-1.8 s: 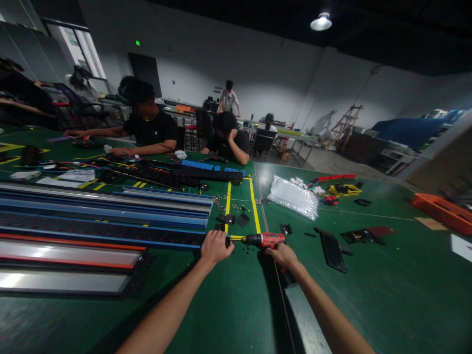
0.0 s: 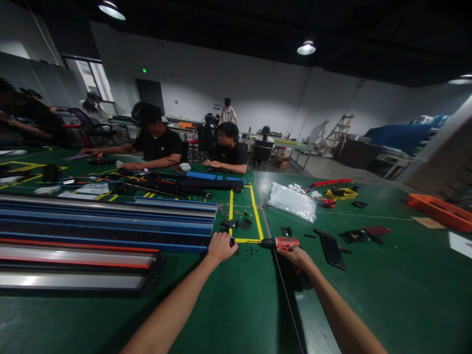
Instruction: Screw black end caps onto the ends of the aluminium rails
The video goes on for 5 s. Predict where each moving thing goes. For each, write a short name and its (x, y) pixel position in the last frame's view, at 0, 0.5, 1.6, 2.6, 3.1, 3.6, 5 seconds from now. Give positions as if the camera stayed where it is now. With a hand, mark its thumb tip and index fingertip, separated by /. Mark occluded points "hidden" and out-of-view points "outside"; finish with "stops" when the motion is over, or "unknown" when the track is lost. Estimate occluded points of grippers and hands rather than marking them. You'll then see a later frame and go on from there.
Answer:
blue rail with black perforated insert: (114, 238) (121, 235) (7, 229) (44, 223) (61, 224) (149, 229) (149, 229)
blue aluminium rail: (107, 222) (107, 222) (107, 222) (107, 222) (107, 222) (91, 217) (148, 221)
left hand: (236, 242)/(230, 241) (236, 242)/(230, 240) (197, 237)/(194, 235) (180, 235)/(176, 228) (177, 234)/(174, 227) (179, 236)/(187, 226) (225, 236)/(223, 234)

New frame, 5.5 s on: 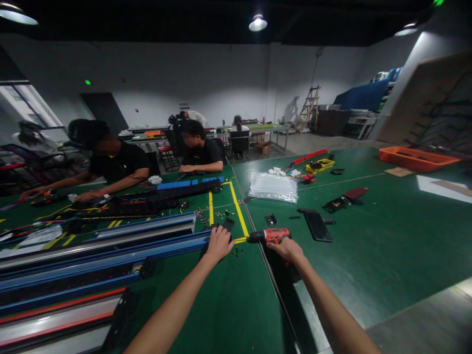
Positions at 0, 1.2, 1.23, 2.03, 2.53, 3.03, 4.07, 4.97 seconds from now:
blue aluminium rail: (114, 260) (103, 262) (102, 263) (64, 270) (39, 271) (54, 269) (85, 262) (69, 273)
left hand: (234, 239)/(230, 237) (235, 247)/(240, 242) (234, 247)/(239, 241) (227, 245)/(230, 239) (226, 238)/(225, 231) (224, 239)/(226, 230) (223, 244)/(225, 230) (232, 256)/(232, 258)

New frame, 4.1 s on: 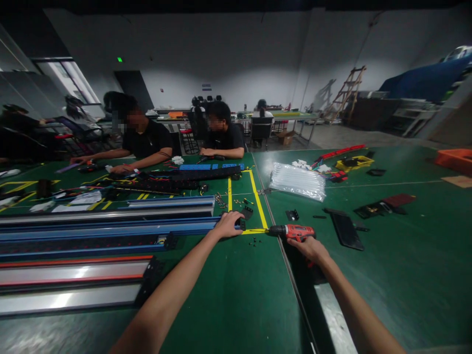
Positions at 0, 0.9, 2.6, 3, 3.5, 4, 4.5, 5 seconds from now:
red cordless drill: (297, 233) (298, 233) hidden (293, 276) (289, 280) stops
small black screw: hidden hidden (231, 248) (240, 254) (236, 259) (237, 261) (237, 264) (237, 265)
left hand: (242, 233)/(245, 219) (250, 247)/(250, 248) (242, 250)/(237, 244) (235, 249)/(231, 243) (232, 257)/(227, 250) (233, 258)/(228, 252) (233, 262)/(227, 255) (231, 265)/(227, 258)

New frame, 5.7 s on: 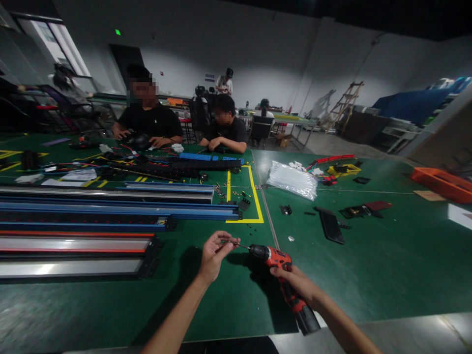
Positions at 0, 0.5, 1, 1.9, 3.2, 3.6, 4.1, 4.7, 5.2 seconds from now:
red cordless drill: (281, 263) (282, 264) (285, 264) (300, 224) (282, 213) (278, 212) stops
blue aluminium rail: (121, 208) (121, 208) (121, 208) (154, 209) stops
left hand: (233, 243)/(229, 237) (237, 243)/(235, 237) (244, 247)/(240, 228) (240, 209)/(235, 207) (237, 211)/(232, 210) stops
right hand: (273, 269)/(277, 273) (276, 269)/(279, 274) (278, 270)/(280, 275) (293, 230)/(296, 237) (277, 219)/(283, 226) (273, 218)/(279, 225) stops

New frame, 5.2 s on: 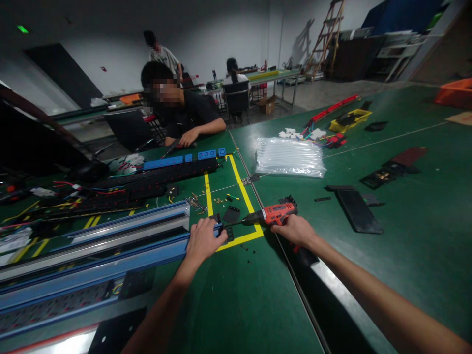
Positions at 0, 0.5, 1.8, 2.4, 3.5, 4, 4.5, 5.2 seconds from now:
blue aluminium rail: (109, 268) (108, 269) (98, 272) (99, 273) (90, 275) (77, 279) stops

